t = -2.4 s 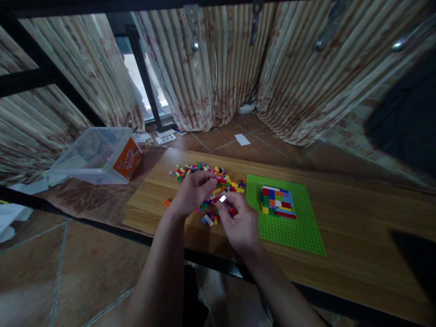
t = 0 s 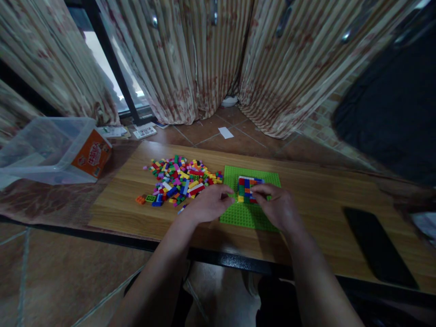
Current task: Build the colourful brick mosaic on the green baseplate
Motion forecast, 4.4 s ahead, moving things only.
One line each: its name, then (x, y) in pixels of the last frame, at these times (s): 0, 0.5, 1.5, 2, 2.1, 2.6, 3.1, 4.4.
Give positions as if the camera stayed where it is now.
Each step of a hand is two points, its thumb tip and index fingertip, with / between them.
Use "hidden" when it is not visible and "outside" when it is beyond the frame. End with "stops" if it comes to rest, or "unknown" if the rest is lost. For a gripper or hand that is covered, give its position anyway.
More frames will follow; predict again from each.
left hand: (234, 201)/(235, 201) (239, 204)/(245, 196) (242, 210)/(247, 198) (228, 191)/(232, 188) (214, 185)/(219, 186) (173, 195)/(173, 191) (171, 192)/(171, 189) (190, 167)/(188, 165)

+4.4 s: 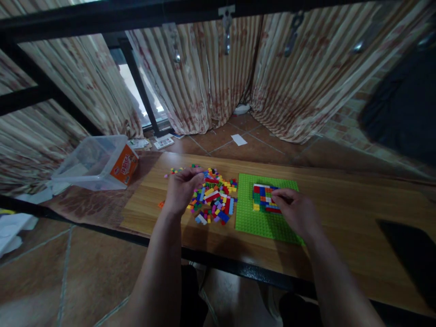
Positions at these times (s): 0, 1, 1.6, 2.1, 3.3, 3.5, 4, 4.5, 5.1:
yellow brick: hidden hidden hidden hidden (221, 186) (248, 198) (259, 205) stops
blue brick: hidden (229, 183) (201, 193) hidden hidden (177, 206) stops
left hand: (207, 175)/(205, 173) (232, 186)/(235, 183) (203, 193)/(209, 196) (184, 198)/(188, 196) (217, 190)/(220, 189) (245, 202)/(249, 202) (255, 206)/(260, 205) (253, 208)/(258, 196) (253, 204)/(256, 199)
right hand: (274, 196)/(270, 197) (223, 202)/(224, 185) (223, 196)/(222, 185) (229, 199)/(223, 188) (264, 188)/(256, 183) (292, 186)/(286, 182) (298, 190)/(291, 187) (270, 201)/(275, 188) (268, 202)/(272, 188)

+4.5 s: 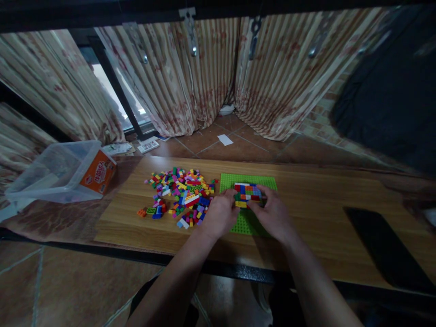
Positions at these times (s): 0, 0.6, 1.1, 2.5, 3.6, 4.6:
colourful brick mosaic: (248, 193) (248, 194) (248, 193) (248, 194) (253, 200) (264, 212)
yellow brick: (240, 204) (241, 205) (242, 204) (241, 204) (246, 209) (251, 202)
left hand: (235, 208)/(239, 196) (234, 204)/(238, 199) (234, 205)/(237, 204) (234, 206)/(237, 206) (239, 212)/(244, 211) (244, 206)/(248, 191)
right hand: (250, 199)/(255, 187) (249, 201)/(253, 187) (249, 201)/(253, 187) (248, 203)/(253, 188) (260, 194)/(254, 186) (275, 198)/(272, 204)

